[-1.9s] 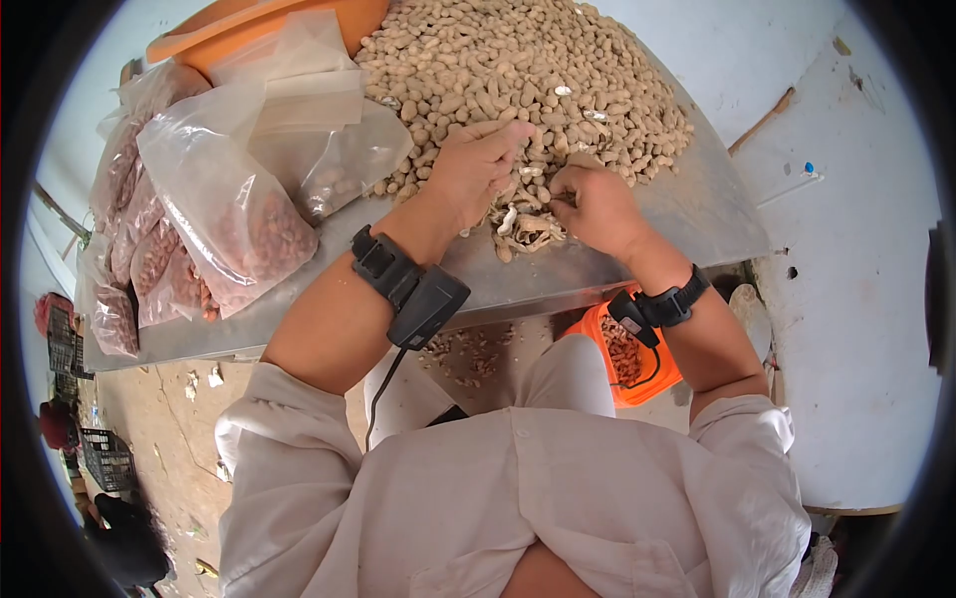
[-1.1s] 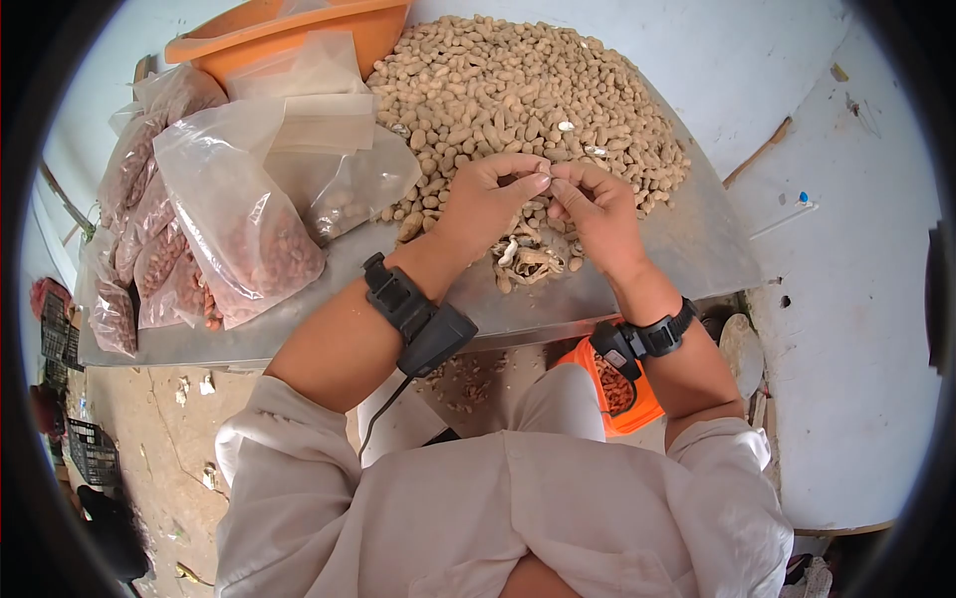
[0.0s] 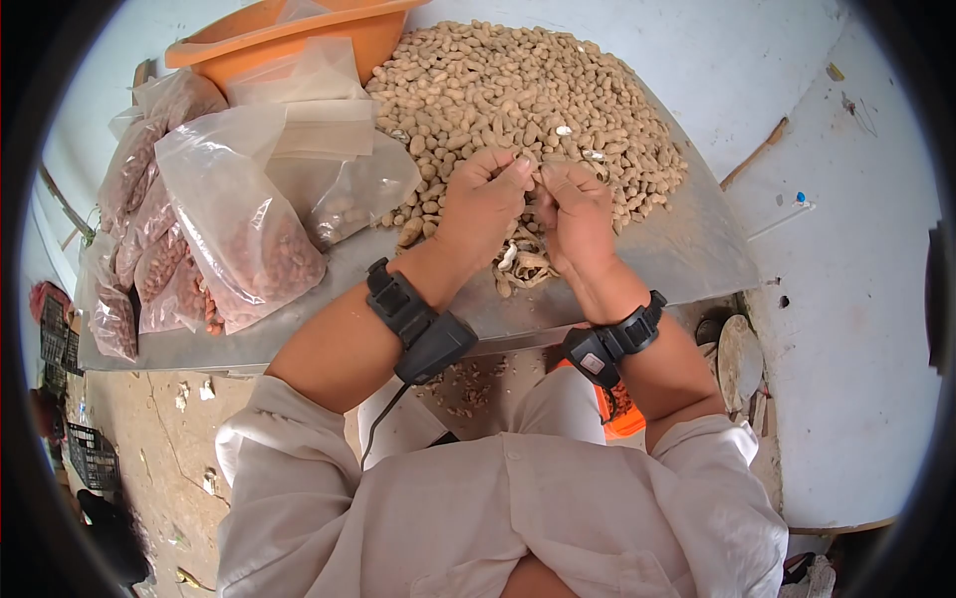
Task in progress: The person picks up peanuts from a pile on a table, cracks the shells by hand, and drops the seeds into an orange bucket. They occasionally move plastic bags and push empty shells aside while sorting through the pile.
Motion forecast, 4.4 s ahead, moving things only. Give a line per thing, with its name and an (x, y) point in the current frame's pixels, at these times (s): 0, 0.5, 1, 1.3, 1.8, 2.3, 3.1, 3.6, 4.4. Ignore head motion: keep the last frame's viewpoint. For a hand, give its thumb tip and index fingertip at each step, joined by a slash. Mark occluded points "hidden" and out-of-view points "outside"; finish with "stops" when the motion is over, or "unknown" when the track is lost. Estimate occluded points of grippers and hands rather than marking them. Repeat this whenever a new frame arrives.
peanut in tan shell: (533, 170) (534, 173) (537, 175) (532, 214) (549, 218) (542, 209) (554, 180) (548, 183) (538, 175)
left hand: (524, 160)/(527, 168) (532, 182)/(537, 181) (506, 158)/(524, 153) (494, 162)/(510, 161) (493, 168)/(502, 175) (488, 167)/(498, 171) (521, 176)/(535, 174) (545, 184)/(550, 200) (526, 172)/(536, 183)
right hand: (548, 169)/(539, 180) (543, 162)/(538, 163) (558, 163)/(551, 162) (532, 203)/(530, 201) (555, 220)/(553, 203) (548, 206)/(543, 186) (561, 186)/(552, 170) (555, 188)/(538, 176) (552, 169)/(547, 180)

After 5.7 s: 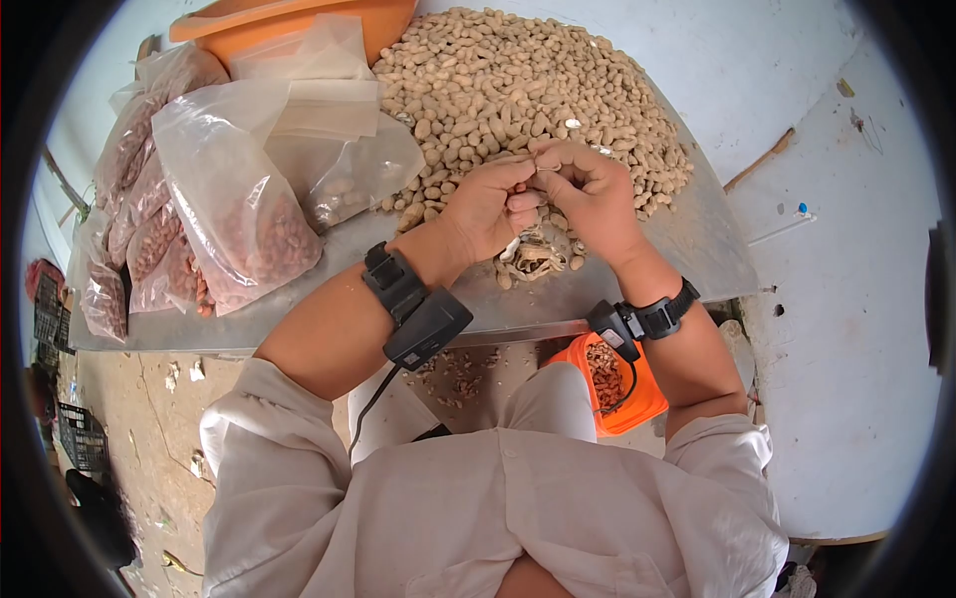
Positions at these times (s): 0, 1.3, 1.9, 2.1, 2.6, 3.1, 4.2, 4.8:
peanut in tan shell: hidden hidden (575, 196) (602, 181) (631, 231) (607, 244) hidden (587, 279)
left hand: (530, 161)/(541, 169) (499, 136)/(533, 157) (515, 148)/(535, 159) (525, 152)/(541, 158) (589, 227)/(589, 209) (602, 253)/(600, 226) (577, 265)/(575, 276) (592, 275)/(582, 279)
right hand: (541, 177)/(541, 166) (578, 198)/(573, 194) (584, 202)/(572, 187) (610, 184)/(599, 176) (647, 235)/(634, 209) (630, 255)/(624, 242) (583, 242)/(572, 259) (593, 253)/(555, 235)

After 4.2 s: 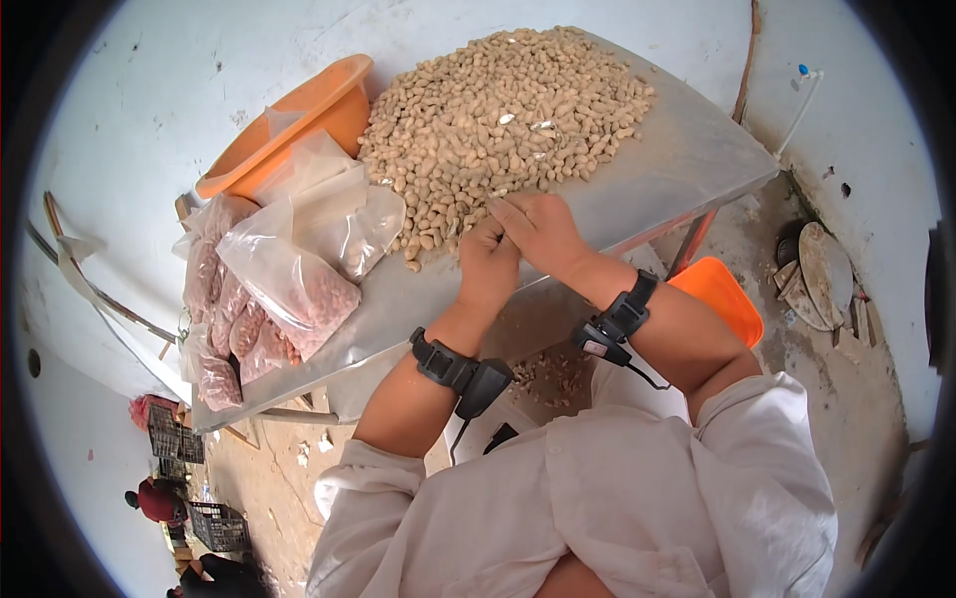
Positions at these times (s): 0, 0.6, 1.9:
peanut in tan shell: hidden (515, 231) (468, 213)
left hand: (519, 225)/(524, 234) (518, 225)/(519, 233) (454, 206)/(475, 198)
right hand: (495, 205)/(510, 222) (498, 209)/(475, 211) (465, 216)/(463, 217)

